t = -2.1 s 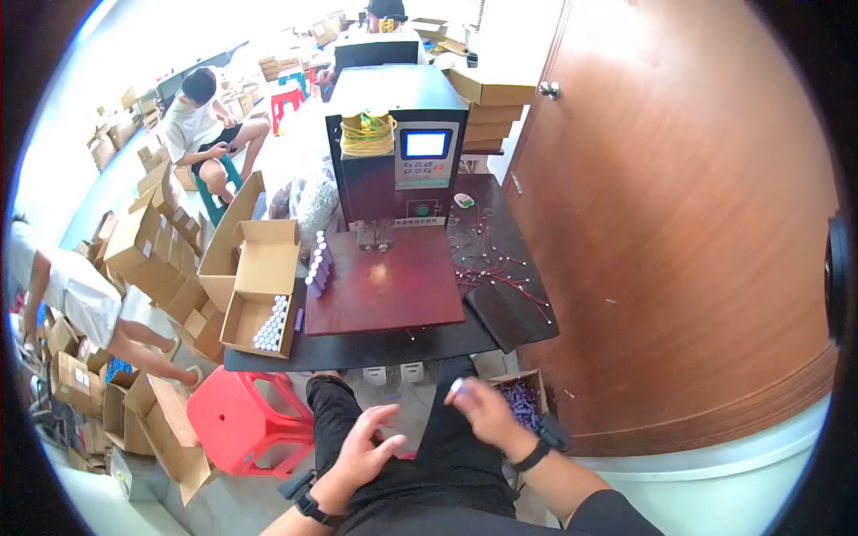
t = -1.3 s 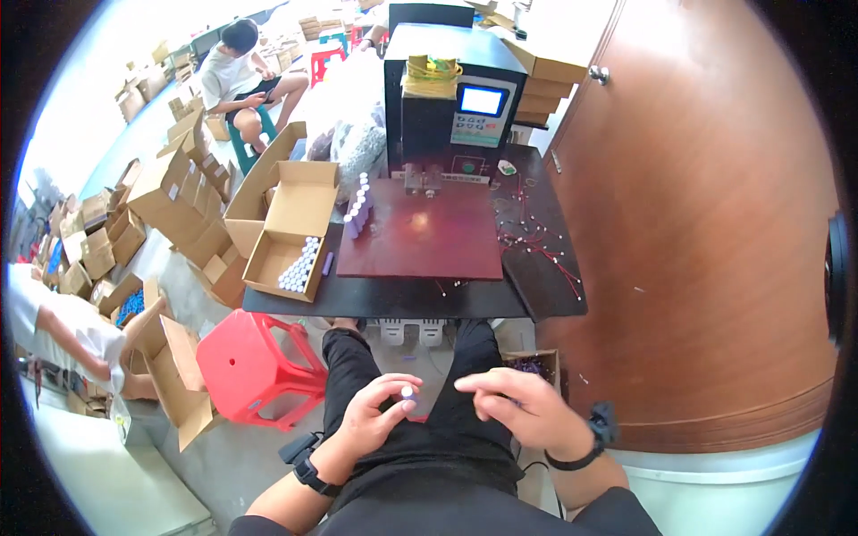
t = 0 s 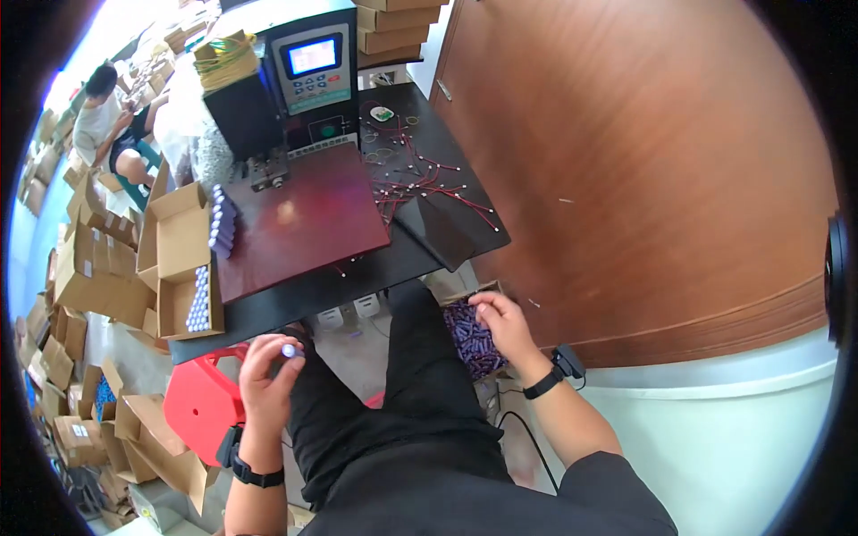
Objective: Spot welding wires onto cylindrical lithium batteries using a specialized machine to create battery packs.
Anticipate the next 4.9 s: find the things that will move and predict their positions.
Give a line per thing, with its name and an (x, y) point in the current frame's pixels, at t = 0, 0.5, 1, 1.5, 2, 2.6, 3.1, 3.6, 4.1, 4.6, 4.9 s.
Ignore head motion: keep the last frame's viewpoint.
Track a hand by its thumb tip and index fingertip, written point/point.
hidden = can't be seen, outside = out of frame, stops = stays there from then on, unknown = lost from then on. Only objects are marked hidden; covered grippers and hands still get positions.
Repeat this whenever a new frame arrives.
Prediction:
purple cylindrical battery: (292, 351) (289, 269) (286, 261) (261, 294) (272, 298) (293, 270) (283, 226) (284, 200) (286, 195) stops
red and black wire lead: hidden (458, 201) (459, 181) (414, 198) (352, 276) (354, 236) (347, 206) (333, 196) stops
left hand: (298, 362)/(293, 344) (293, 279)/(287, 259) (289, 268)/(282, 250) (278, 296)/(273, 277) (293, 275)/(301, 284) (312, 252)/(315, 256) (289, 226)/(284, 210) (290, 206)/(284, 200) (295, 201)/(284, 199) stops
right hand: (479, 306)/(469, 302) (478, 207)/(479, 203) (469, 184)/(471, 184) (416, 203)/(419, 199) (364, 288)/(370, 221) (351, 249)/(356, 245) (345, 207)/(351, 210) (332, 197)/(336, 198) (330, 190)/(337, 191) unknown

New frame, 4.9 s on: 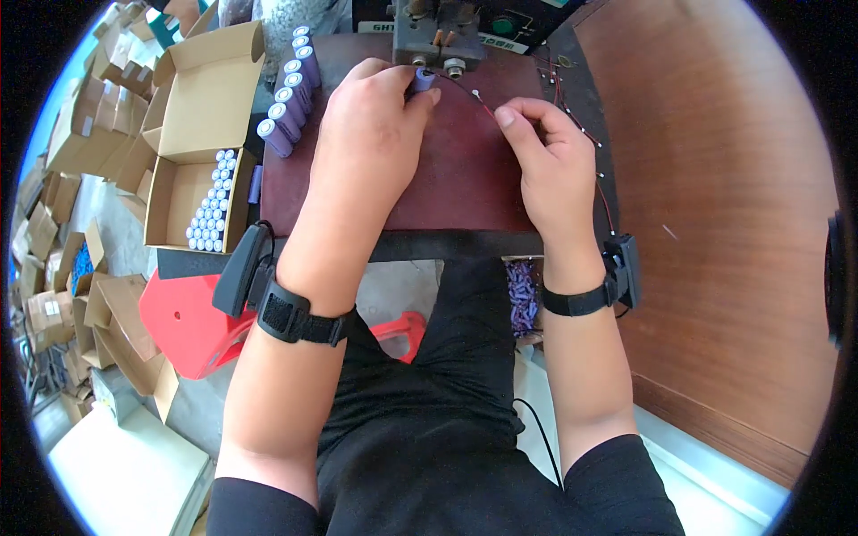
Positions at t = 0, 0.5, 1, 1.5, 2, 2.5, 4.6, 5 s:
purple cylindrical battery: (424, 80) (421, 82) (411, 87) (417, 114) (402, 120) (430, 151) (421, 94) (418, 90)
red and black wire lead: (495, 115) (492, 116) (493, 111) (528, 159) (520, 252) (497, 142) (478, 105) (475, 90)
left hand: (431, 93)/(414, 85) (430, 94)/(412, 86) (430, 105)/(416, 88) (433, 123)/(403, 88) (418, 141)/(418, 113) (440, 170)/(434, 142) (425, 110)/(412, 93) (417, 108)/(403, 89)
right hand: (500, 111)/(501, 112) (499, 113)/(500, 112) (497, 111)/(500, 112) (524, 175)/(525, 142) (558, 264)/(556, 175) (539, 141)/(546, 115) (492, 107)/(491, 108) (489, 91)/(485, 90)

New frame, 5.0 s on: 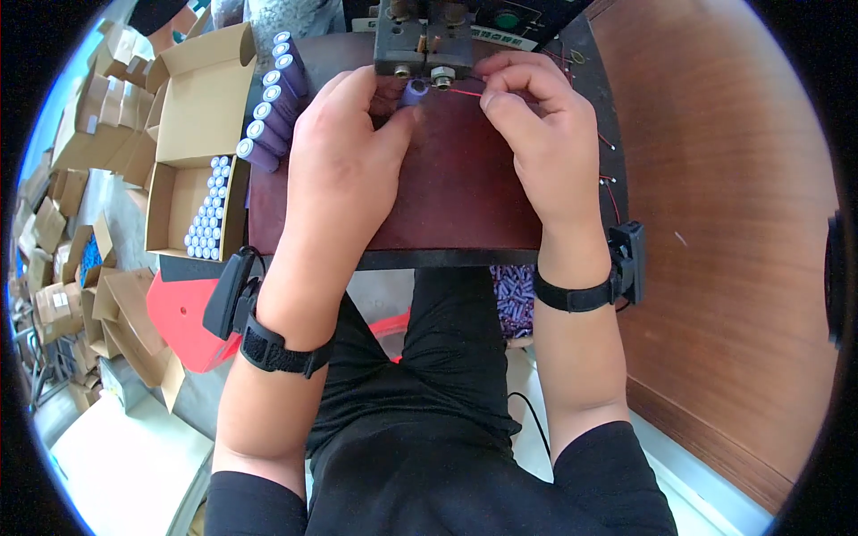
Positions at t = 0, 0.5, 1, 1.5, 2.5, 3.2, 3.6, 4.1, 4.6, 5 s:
purple cylindrical battery: (413, 94) (410, 89) (409, 89) (516, 267) hidden hidden hidden hidden hidden hidden
purple cylindrical battery: (257, 154) (257, 154) (257, 154) (257, 154) (353, 187) (423, 122) (414, 102) (411, 91) stops
red and black wire lead: (475, 94) (467, 93) (464, 91) (553, 282) hidden hidden hidden hidden hidden hidden
red and black wire lead: hidden hidden hidden hidden (587, 164) (593, 171) (528, 138) (516, 128) (514, 123) (514, 121)
left hand: (411, 114)/(396, 93) (409, 112)/(395, 95) (405, 108)/(392, 89) (324, 188)/(297, 163) (354, 199)/(338, 174) (424, 136)/(417, 105) (416, 122)/(402, 93) (414, 112)/(399, 92) stops
right hand: (489, 95)/(486, 94) (480, 92)/(480, 92) (476, 91)/(474, 90) (574, 286)/(582, 282) (602, 160)/(600, 158) (616, 155)/(619, 150) (543, 119)/(547, 114) (531, 109)/(535, 101) (528, 105)/(533, 96) (524, 101)/(529, 92)

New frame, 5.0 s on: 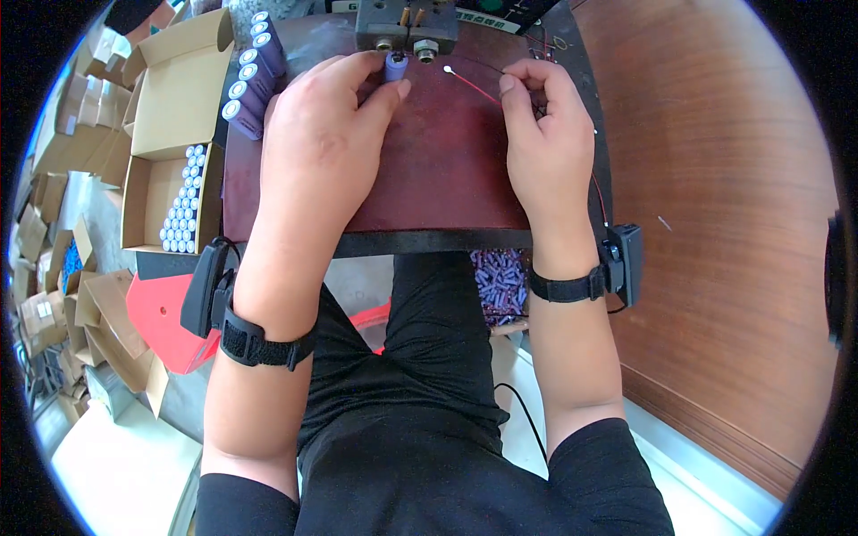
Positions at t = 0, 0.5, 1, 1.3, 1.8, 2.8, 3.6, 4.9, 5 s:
purple cylindrical battery: (395, 67) (397, 63) (394, 63) (393, 61) (398, 60) (396, 107) (397, 70) (555, 300) (555, 317)
red and black wire lead: (496, 100) (498, 96) (504, 97) (502, 99) (503, 137) (523, 97) (452, 70) (581, 302) (577, 313)
left hand: (399, 89)/(382, 72) (399, 84)/(380, 69) (404, 85)/(379, 61) (405, 84)/(381, 63) (410, 82)/(381, 60) (402, 139)/(408, 93) (400, 89)/(387, 66) (266, 123)/(226, 114) (258, 132)/(227, 122)
right hand: (507, 80)/(512, 72) (509, 81)/(514, 71) (517, 82)/(522, 72) (518, 83)/(521, 73) (499, 92)/(513, 68) (510, 111)/(492, 88) (469, 82)/(473, 75) (597, 307)/(600, 302) (596, 318)/(595, 310)

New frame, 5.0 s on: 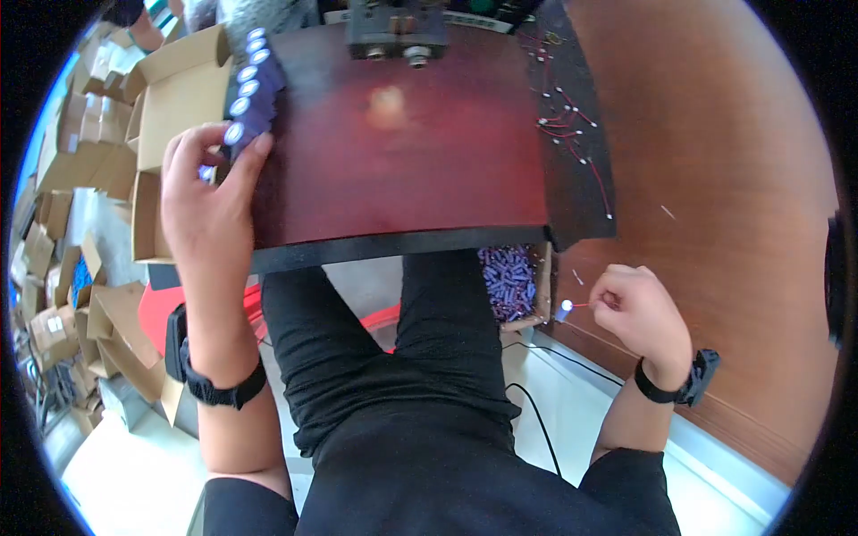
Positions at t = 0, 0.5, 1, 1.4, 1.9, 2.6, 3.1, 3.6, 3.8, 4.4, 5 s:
purple cylindrical battery: (241, 139) (403, 146) (405, 139) (410, 134) (405, 118) (389, 86) (388, 77) (387, 72) (390, 73) (386, 98) (392, 123)
red and black wire lead: hidden (550, 129) (557, 135) (630, 112) (712, 147) (565, 134) (555, 117) (550, 118) (551, 117) (519, 126) (493, 100)
left hand: (261, 143)/(231, 135) (406, 163)/(392, 134) (411, 156)/(393, 129) (417, 153)/(402, 125) (416, 140)/(399, 108) (391, 108)/(374, 81) (395, 98)/(372, 75) (390, 95)/(372, 73) (396, 93)/(371, 75) (384, 122)/(368, 88) (391, 150)/(388, 116)
right hand: (604, 310)/(603, 302) (563, 138)/(564, 132) (574, 138)/(573, 135) (647, 130)/(645, 125) (698, 186)/(706, 167) (565, 171)/(578, 162) (556, 154)/(564, 149) (552, 151)/(561, 146) (552, 149)/(561, 143) (539, 141)/(534, 137) (535, 118)/(530, 109)

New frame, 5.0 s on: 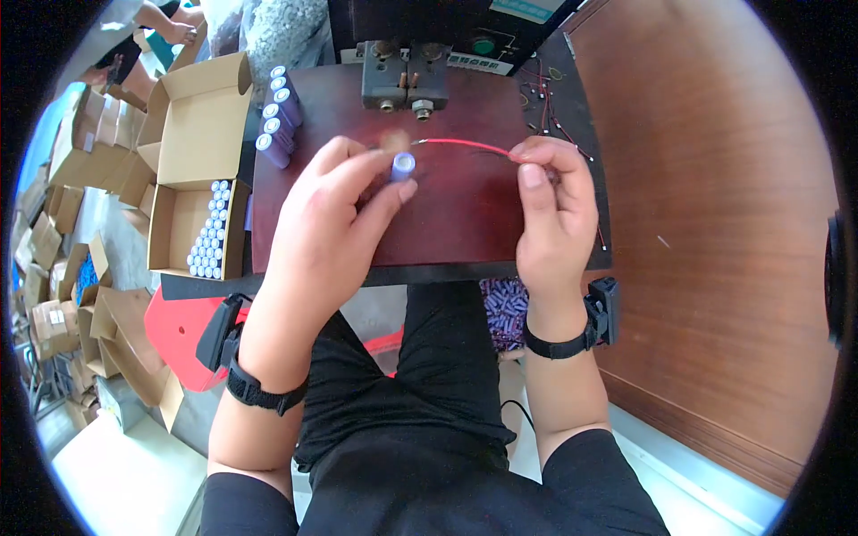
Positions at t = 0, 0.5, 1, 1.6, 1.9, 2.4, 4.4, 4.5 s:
purple cylindrical battery: (402, 167) (401, 130) (403, 123) (411, 135) (485, 278) hidden hidden hidden
purple cylindrical battery: (272, 150) (272, 150) (272, 150) (272, 150) (272, 150) (247, 168) (403, 126) (401, 123)
red and black wire lead: (492, 149) (478, 144) (476, 142) (481, 140) (550, 296) hidden hidden hidden
red and black wire lead: (592, 214) (592, 214) (592, 214) (592, 214) (592, 214) (598, 211) (512, 173) (511, 172)
left hand: (400, 192)/(398, 159) (404, 148)/(393, 124) (404, 140)/(391, 126) (415, 156)/(397, 134) (304, 170)/(279, 158) (268, 171)/(255, 156) (408, 143)/(388, 121) (407, 141)/(388, 121)
right hand: (528, 166)/(525, 157) (503, 159)/(503, 152) (502, 156)/(503, 151) (505, 162)/(507, 155) (587, 302)/(587, 297) (596, 241)/(598, 230) (539, 196)/(545, 188) (539, 196)/(545, 188)

